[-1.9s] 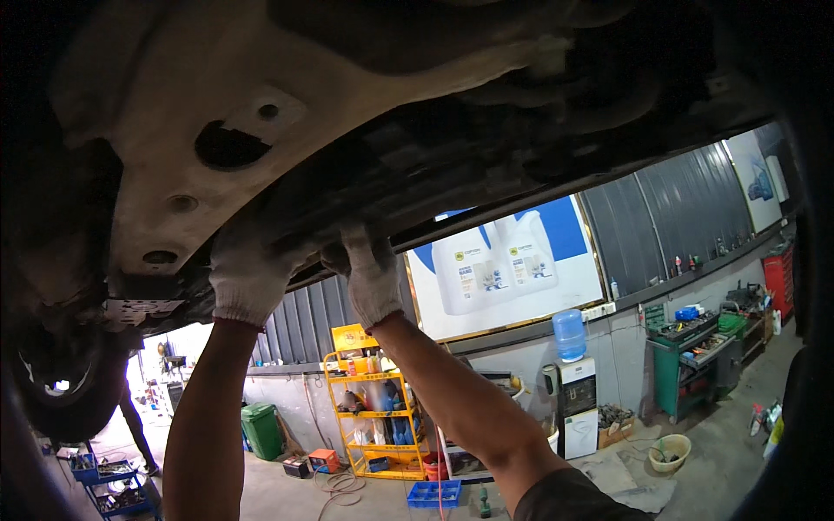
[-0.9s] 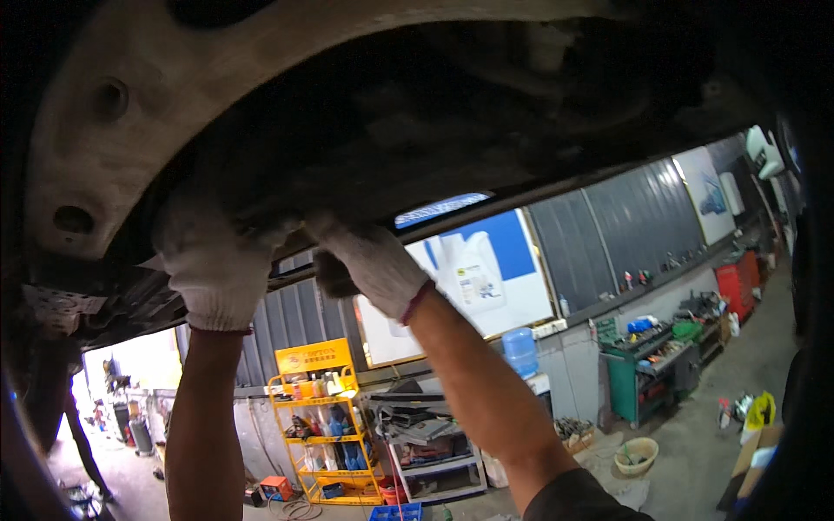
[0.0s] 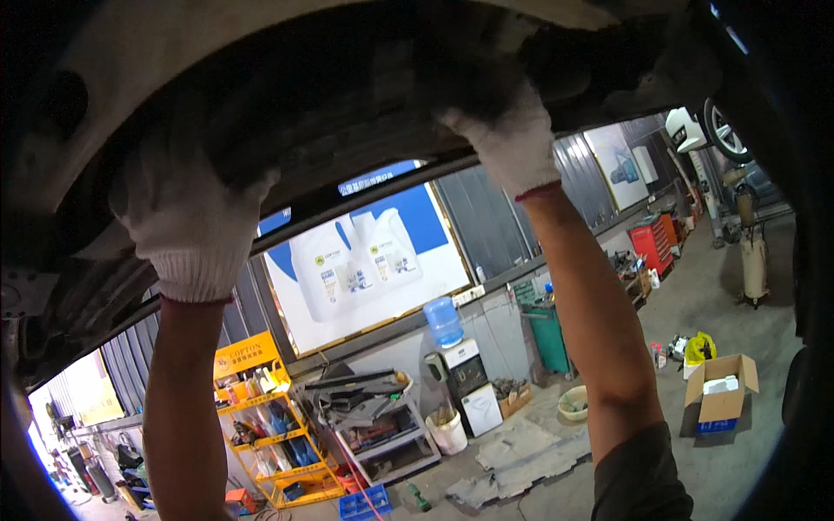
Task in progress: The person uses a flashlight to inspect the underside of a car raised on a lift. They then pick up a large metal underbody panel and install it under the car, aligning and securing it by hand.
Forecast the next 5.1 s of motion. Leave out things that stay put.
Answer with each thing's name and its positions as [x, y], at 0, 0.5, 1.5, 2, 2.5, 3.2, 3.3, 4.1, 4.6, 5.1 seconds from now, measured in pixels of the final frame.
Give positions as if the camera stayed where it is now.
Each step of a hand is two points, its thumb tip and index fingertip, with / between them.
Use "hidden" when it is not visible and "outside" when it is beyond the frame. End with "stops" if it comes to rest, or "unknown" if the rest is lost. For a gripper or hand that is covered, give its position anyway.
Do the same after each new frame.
large dark underbody panel: [358, 115] [261, 140] [185, 196] [165, 213] [171, 213] [185, 208] [186, 207] [182, 196] [157, 212] [122, 260]
left hand: [253, 168]/[195, 107] [267, 153]/[217, 123] [139, 267]/[80, 244] [81, 310]/[57, 324] [83, 302]/[81, 306] [105, 289]/[96, 284] [104, 289]/[96, 292] [114, 278]/[105, 270] [83, 303]/[39, 304] [91, 298]/[60, 268]
right hand: [438, 120]/[474, 66] [298, 161]/[316, 107] [332, 146]/[356, 88] [414, 116]/[364, 101] [412, 112]/[375, 96] [418, 105]/[361, 100] [418, 106]/[363, 97] [419, 108]/[361, 100] [431, 126]/[377, 114] [101, 294]/[83, 267]

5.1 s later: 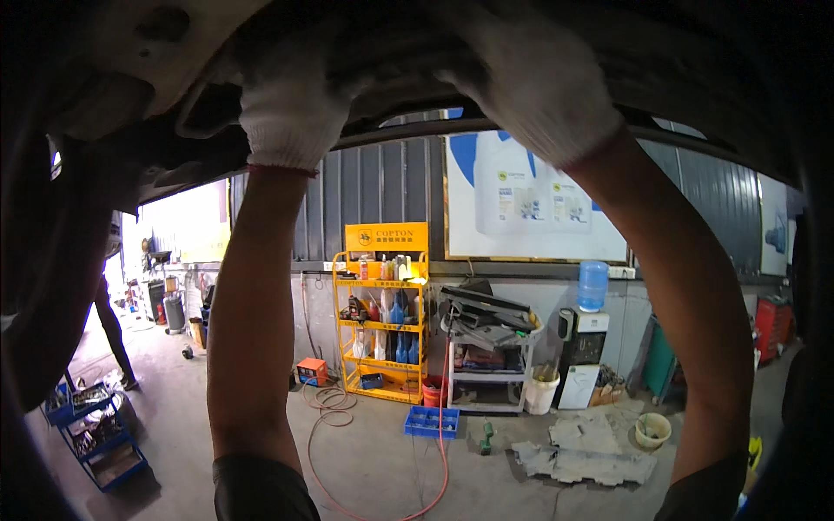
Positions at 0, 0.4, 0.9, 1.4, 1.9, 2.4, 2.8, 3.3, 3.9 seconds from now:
large dark underbody panel: [502, 46] [442, 48] [429, 41] [570, 41] [564, 50] [563, 50] [544, 40] [516, 42] [497, 45]
left hand: [365, 78]/[329, 24] [371, 74]/[333, 26] [335, 87]/[307, 26] [414, 79]/[392, 22] [477, 65]/[384, 4] [491, 51]/outside [484, 56]/outside [445, 65]/outside [441, 78]/[413, 94]
right hand: [457, 61]/[452, 13] [435, 41]/[432, 11] [438, 53]/[441, 15] [492, 72]/[488, 53] [614, 71]/[600, 55] [588, 52]/[605, 54] [520, 48]/[583, 41] [541, 50]/[597, 19] [533, 61]/[589, 32]

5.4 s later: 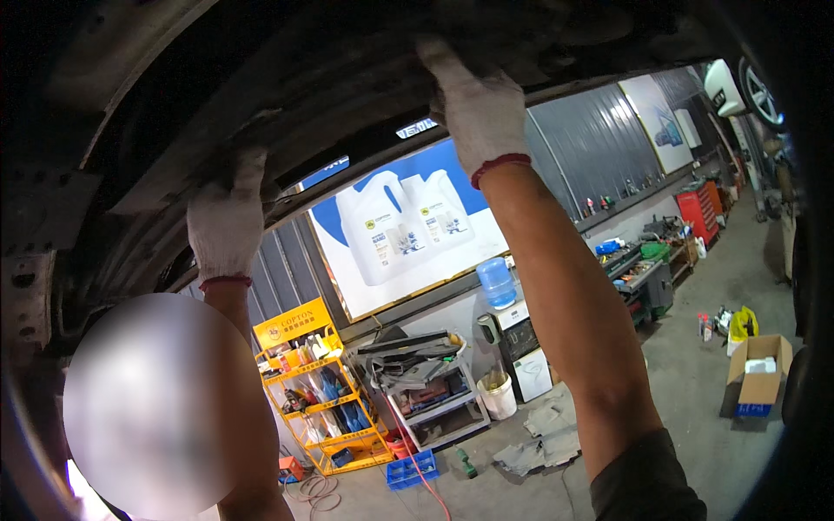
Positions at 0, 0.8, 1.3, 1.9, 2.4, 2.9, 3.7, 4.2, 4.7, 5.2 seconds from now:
large dark underbody panel: [358, 85] [384, 75] [452, 41] [452, 40] [440, 48] [431, 48] [394, 70] [364, 70] [325, 103] [326, 91]
left hand: [255, 159]/[240, 202] [351, 101]/[313, 121] [350, 83]/[302, 137] [393, 61]/[354, 17] [408, 63]/[363, 13] [383, 70]/[349, 11] [319, 91]/[255, 22] [275, 130]/[221, 69] [254, 140]/[194, 76] [268, 128]/[202, 74]
right hand: [425, 54]/[437, 70] [400, 71]/[429, 50] [521, 56]/[537, 36] [490, 48]/[529, 21] [465, 42]/[516, 13] [469, 51]/[536, 9] [392, 54]/outside [412, 53]/outside [298, 101]/[322, 11] [311, 91]/[325, 18]

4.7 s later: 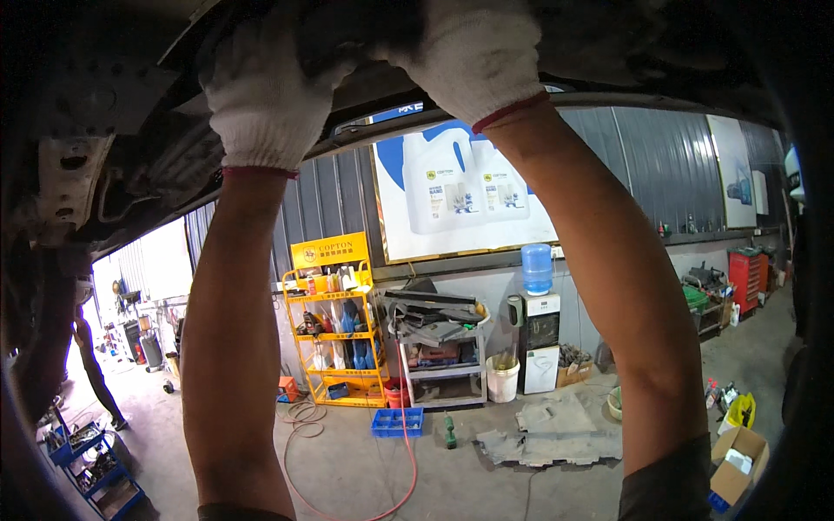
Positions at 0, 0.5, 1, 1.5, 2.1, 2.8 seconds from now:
large dark underbody panel: [417, 46] [420, 34] [446, 39] [462, 24] [496, 18] [489, 21]
left hand: [339, 65]/outside [355, 57]/outside [372, 40]/outside [362, 41]/outside [422, 45]/outside [417, 50]/outside
right hand: [390, 38]/outside [405, 31]/outside [421, 26]/outside [426, 33]/outside [459, 50]/[473, 97] [452, 103]/[458, 96]

